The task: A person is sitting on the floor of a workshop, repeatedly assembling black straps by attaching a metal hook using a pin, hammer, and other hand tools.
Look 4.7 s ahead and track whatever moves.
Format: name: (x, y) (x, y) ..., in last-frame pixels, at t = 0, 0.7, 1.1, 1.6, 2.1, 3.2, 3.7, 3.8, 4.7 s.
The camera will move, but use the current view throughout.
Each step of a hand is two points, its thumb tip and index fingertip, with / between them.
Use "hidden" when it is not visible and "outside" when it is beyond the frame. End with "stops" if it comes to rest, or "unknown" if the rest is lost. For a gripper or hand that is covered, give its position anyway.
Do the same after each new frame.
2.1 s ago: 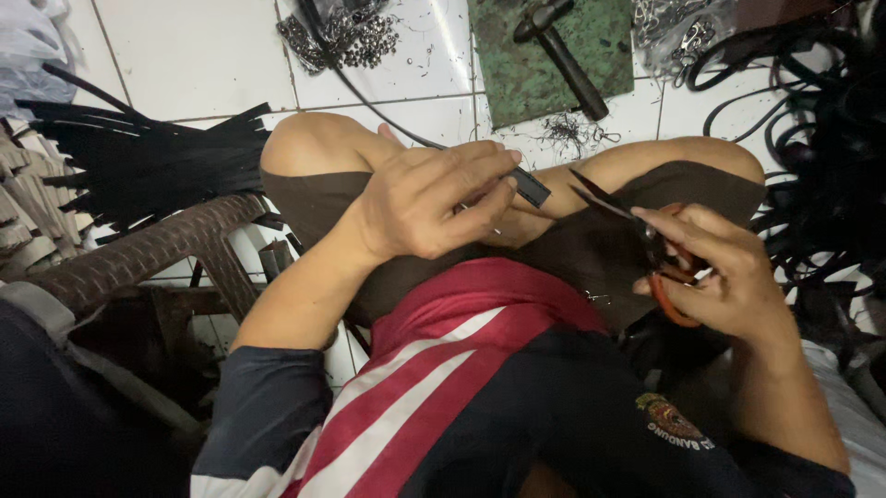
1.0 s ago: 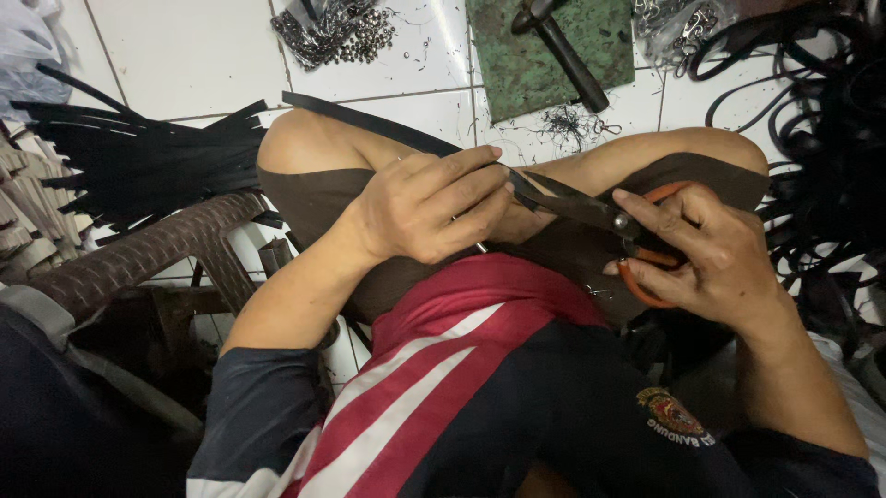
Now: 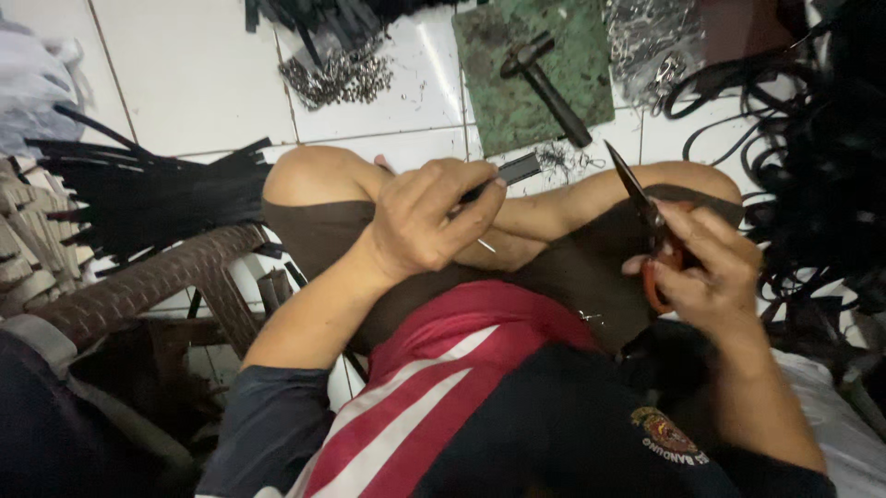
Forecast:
orange-handled scissors: (653, 225) (597, 255) (591, 256) (627, 241) (653, 202) (605, 215) (673, 190) (662, 193) (637, 255)
black strap: (509, 173) (525, 190) (526, 190) (524, 188) (541, 199) (533, 207) (531, 205) (533, 205) (521, 194)
thin metal pin: (485, 245) (501, 262) (502, 262) (495, 256) (504, 264) (482, 243) (477, 238) (478, 237) (497, 265)
left hand: (482, 190)/(500, 186) (512, 214)/(522, 210) (510, 216)/(525, 209) (504, 203)/(520, 195) (520, 214)/(533, 209) (515, 210)/(524, 211) (507, 211)/(519, 202) (509, 213)/(520, 203) (500, 222)/(512, 208)
right hand: (649, 252)/(657, 204) (591, 300)/(557, 243) (583, 293)/(556, 255) (607, 276)/(633, 210) (577, 212)/(616, 189) (572, 212)/(591, 192) (595, 223)/(625, 185) (580, 226)/(606, 187) (578, 283)/(604, 233)

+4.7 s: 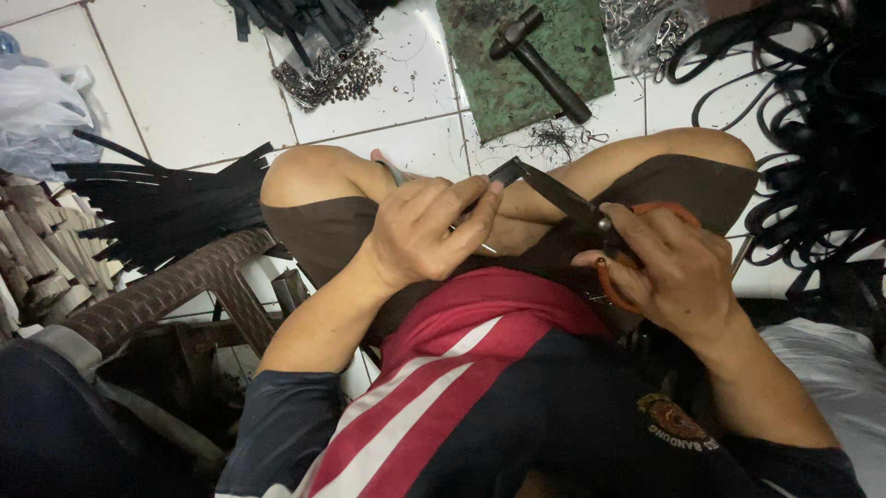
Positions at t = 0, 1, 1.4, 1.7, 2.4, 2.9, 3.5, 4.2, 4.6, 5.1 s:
orange-handled scissors: (604, 225) (578, 240) (604, 221) (598, 204) (668, 34) (662, 26) stops
black strap: (504, 174) (508, 178) (495, 161) (496, 171) (260, 165) (197, 213) (303, 187) (410, 172) (523, 189) (534, 186)
thin metal pin: (486, 249) (482, 247) (434, 188) (439, 183) hidden hidden (440, 148) (473, 175) (482, 174) (488, 166)
metal snap hook: (597, 297) (597, 297) (597, 297) (597, 297) (597, 297) hidden hidden (561, 200) (557, 184) (560, 183)
left hand: (485, 205)/(497, 190) (491, 196)/(499, 197) (491, 183)/(493, 182) (494, 189)/(498, 190) (241, 133)/(251, 155) (75, 177)/(137, 185) (464, 157)/(474, 155) (500, 191)/(508, 189) (517, 185)/(527, 186) (521, 186)/(529, 176)
right hand: (580, 262)/(603, 208) (563, 256)/(552, 242) (572, 242)/(593, 202) (574, 228)/(592, 181) (654, 53)/(671, 11) (647, 74)/(654, 43) (593, 310)/(595, 308) (566, 202)/(562, 180) (562, 178)/(553, 171) (555, 170)/(546, 168)

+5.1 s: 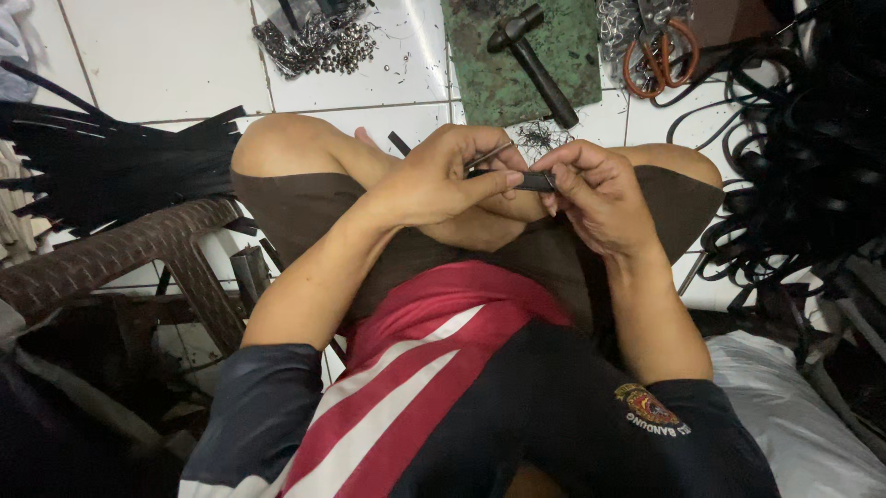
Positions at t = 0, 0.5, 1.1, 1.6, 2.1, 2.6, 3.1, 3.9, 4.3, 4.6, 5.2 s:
black strap: (529, 181) (528, 175) (506, 172) (497, 172) (500, 161) (354, 119) (415, 89) (390, 100) (430, 91) (389, 93) (390, 100)
thin metal pin: (489, 155) (482, 152) (487, 151) (480, 158) (470, 150) (157, 107) (312, 81) (469, 55) (415, 42) (378, 120) (460, 73)
metal snap hook: (552, 181) (546, 176) (538, 177) (525, 171) (544, 157) (566, 116) (488, 82) (496, 88) stops
left hand: (519, 179)/(527, 170) (517, 174)/(521, 163) (528, 183)/(523, 167) (513, 179)/(514, 174) (497, 166)/(493, 157) (214, 119)/(201, 121) unknown
right hand: (549, 168)/(540, 165) (555, 168)/(542, 157) (540, 177)/(527, 159) (521, 173)/(521, 159) (537, 165)/(537, 152) (557, 117)/(560, 118) (474, 79)/(476, 83) (487, 86)/(498, 89) (486, 84)/(496, 80) (484, 84)/(493, 81) (483, 86)/(489, 84)

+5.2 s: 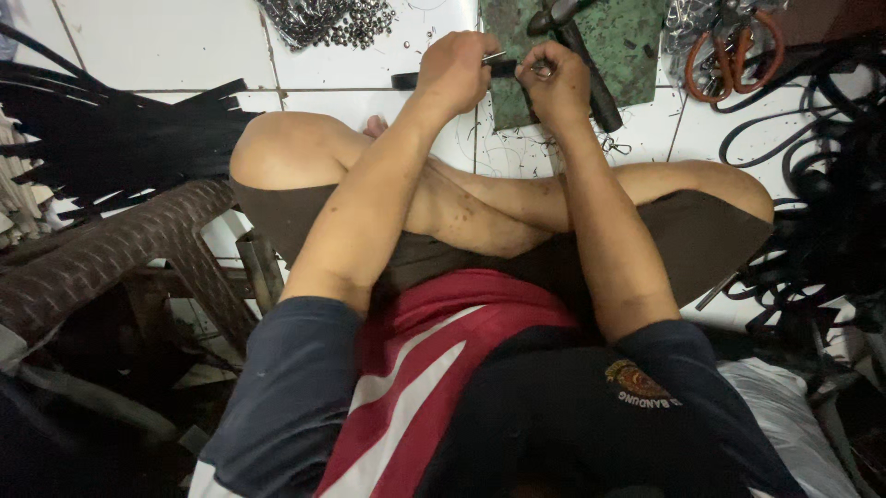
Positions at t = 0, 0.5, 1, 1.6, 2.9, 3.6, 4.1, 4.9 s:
black strap: (408, 82) (422, 91) (419, 99) (410, 98) (415, 95) stops
thin metal pin: (491, 55) (518, 71) (498, 64) (494, 61) (501, 61) (513, 75) (515, 76) (497, 39)
left hand: (481, 70)/(488, 63) (506, 77)/(506, 79) (499, 71)/(496, 68) (500, 70)/(499, 69) (504, 87)/(501, 61) (494, 80)/(496, 78) (497, 81)/(497, 80) (501, 46)/(504, 42)
right hand: (516, 69)/(523, 69) (528, 75)/(527, 68) (516, 68)/(523, 68) (521, 68)/(533, 67) (520, 73)/(528, 69) (534, 76)/(529, 67) (527, 74)/(529, 69) (517, 71)/(529, 66)

